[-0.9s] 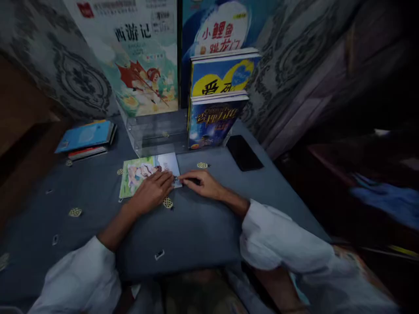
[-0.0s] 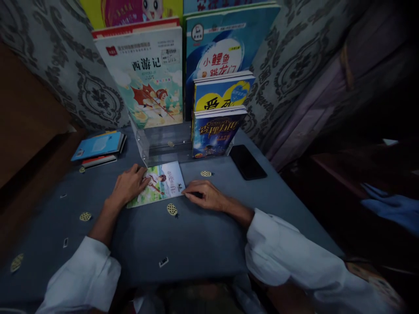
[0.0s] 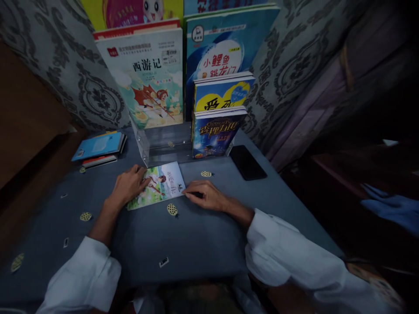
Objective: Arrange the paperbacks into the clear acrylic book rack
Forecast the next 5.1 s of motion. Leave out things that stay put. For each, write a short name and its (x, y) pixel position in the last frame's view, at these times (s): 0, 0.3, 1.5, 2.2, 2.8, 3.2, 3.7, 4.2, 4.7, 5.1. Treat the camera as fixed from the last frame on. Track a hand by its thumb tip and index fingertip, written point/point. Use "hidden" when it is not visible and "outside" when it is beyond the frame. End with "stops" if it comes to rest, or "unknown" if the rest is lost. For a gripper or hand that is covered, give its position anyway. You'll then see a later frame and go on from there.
green and white paperback with boy on cover: (155, 185) (161, 200) (171, 189) stops
left hand: (149, 178)/(145, 172) (151, 188)/(148, 187) (157, 178)/(158, 172) (178, 175)/(183, 167) (183, 181)/(189, 176) (186, 198)/(195, 192) (189, 219)/(196, 211) (187, 215)/(191, 206) (188, 216)/(192, 206) (187, 220)/(191, 200)
right hand: (186, 194)/(181, 195) (188, 189)/(184, 190) (185, 184)/(180, 174) (189, 178)/(183, 164) (190, 175)/(182, 165) (189, 178)/(182, 169) (187, 183)/(181, 175) (195, 201)/(185, 198) (190, 213)/(183, 200) (190, 215)/(183, 194)

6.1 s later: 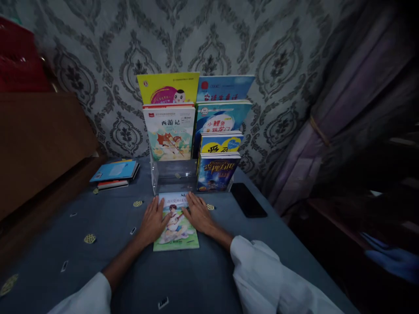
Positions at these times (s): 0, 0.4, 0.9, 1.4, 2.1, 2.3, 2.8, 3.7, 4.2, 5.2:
green and white paperback with boy on cover: (175, 219) (175, 219) (174, 224) (178, 221) (178, 221) (178, 220) (177, 212) (172, 194) (168, 151) (170, 160)
left hand: (171, 213)/(165, 199) (170, 211)/(164, 200) (160, 199)/(162, 199) unknown
right hand: (184, 208)/(186, 195) (182, 222)/(187, 207) (181, 223)/(186, 205) (189, 202)/(188, 198) (183, 220)/(190, 200) (185, 220)/(190, 202) (191, 212)/(191, 201) (193, 194)/(186, 196) (189, 151)/(184, 148) (187, 155)/(181, 150)

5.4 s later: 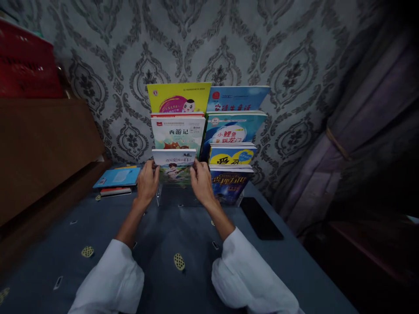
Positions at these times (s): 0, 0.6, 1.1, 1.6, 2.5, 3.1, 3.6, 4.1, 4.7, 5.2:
blue-backed paperback with girl on cover: (118, 177) (118, 177) (118, 177) (118, 177) (118, 177) (118, 177) (119, 177) (119, 177) (116, 180) (112, 197)
left hand: (158, 167)/(158, 165) (157, 162)/(157, 170) (158, 161)/(156, 171) (158, 160)/(157, 170) (155, 159)/(156, 161) (153, 156)/(155, 165) (124, 168)/(123, 166) (139, 185)/(133, 178) (123, 192)/(126, 186) (119, 213)/(127, 207)
right hand: (192, 168)/(189, 158) (190, 171)/(191, 159) (192, 170)/(191, 158) (191, 170)/(192, 155) (192, 170)/(189, 161) (194, 168)/(188, 164) (194, 168)/(188, 162) (192, 170)/(188, 165) (199, 166)/(198, 158) (172, 199)/(162, 193)

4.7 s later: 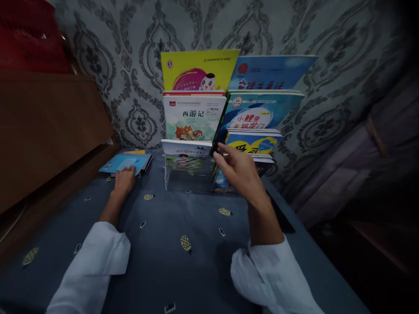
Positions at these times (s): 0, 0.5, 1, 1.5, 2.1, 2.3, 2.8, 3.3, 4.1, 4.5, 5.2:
blue-backed paperback with girl on cover: (125, 163) (121, 180) (126, 199) (156, 226) (176, 229) stops
left hand: (133, 175)/(135, 169) (129, 194)/(136, 189) (129, 220)/(140, 208) (160, 270)/(180, 259) (151, 263)/(182, 275) (150, 258)/(178, 270) (155, 255)/(175, 252) (167, 214)/(169, 202) (183, 211)/(187, 200) (192, 209)/(198, 201) (189, 205)/(199, 200)
right hand: (215, 152)/(213, 144) (184, 185)/(174, 178) (178, 238)/(172, 236) (178, 241)/(168, 233) (175, 241)/(168, 227) (175, 241)/(172, 225) (180, 253)/(179, 229) (178, 271)/(177, 240) (179, 258)/(176, 238) (183, 251)/(178, 236) (196, 217)/(189, 207)

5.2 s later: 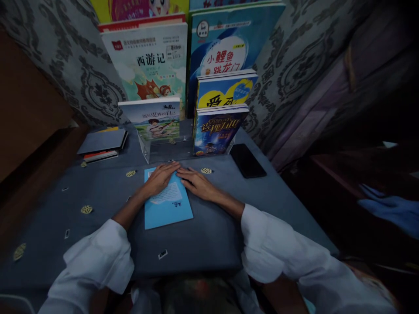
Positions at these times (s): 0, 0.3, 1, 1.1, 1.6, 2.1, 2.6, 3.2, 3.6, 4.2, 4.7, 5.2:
blue-backed paperback with girl on cover: (166, 194) (166, 194) (165, 193) (165, 193) (165, 193) (165, 193) (164, 194) (162, 196) (160, 194) (165, 194) (177, 225) (173, 219)
left hand: (172, 172)/(182, 165) (172, 172)/(181, 165) (172, 177)/(183, 172) (172, 177)/(184, 172) (174, 189)/(187, 185) (177, 209)/(193, 203) (176, 231)/(194, 214) (162, 245)/(166, 222) (153, 249)/(156, 227) (152, 243)/(158, 224) (170, 277)/(174, 247) (142, 229)/(141, 203)
right hand: (180, 181)/(173, 174) (180, 182)/(172, 174) (181, 195)/(174, 184) (181, 199)/(175, 187) (187, 215)/(178, 202) (194, 234)/(182, 218) (200, 245)/(187, 232) (200, 242)/(186, 233) (162, 245)/(147, 232) (152, 184)/(146, 176) (165, 207)/(158, 191) (183, 190)/(168, 201)

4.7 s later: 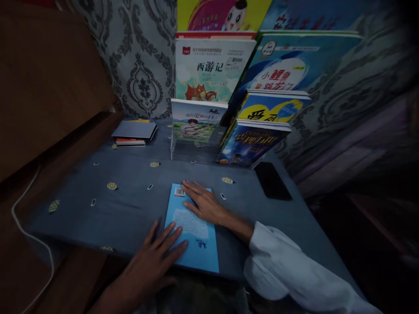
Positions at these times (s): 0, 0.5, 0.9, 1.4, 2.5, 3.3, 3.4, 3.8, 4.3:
blue-backed paperback with girl on cover: (192, 223) (199, 214) (201, 172) (197, 187) stops
left hand: (176, 269)/(187, 242) (174, 214)/(181, 190) (183, 166)/(182, 160) (179, 179)/(180, 173) (183, 173)/(186, 166) (198, 175)/(202, 168) (201, 176)/(206, 168) (209, 174)/(214, 168) (206, 172)/(214, 168)
right hand: (183, 203)/(179, 186) (210, 191)/(190, 197) (217, 185)/(206, 176) (208, 189)/(211, 177) (208, 190)/(205, 181) (208, 190)/(206, 181) (208, 190)/(205, 181) (209, 190)/(205, 182) (213, 180)/(207, 173)

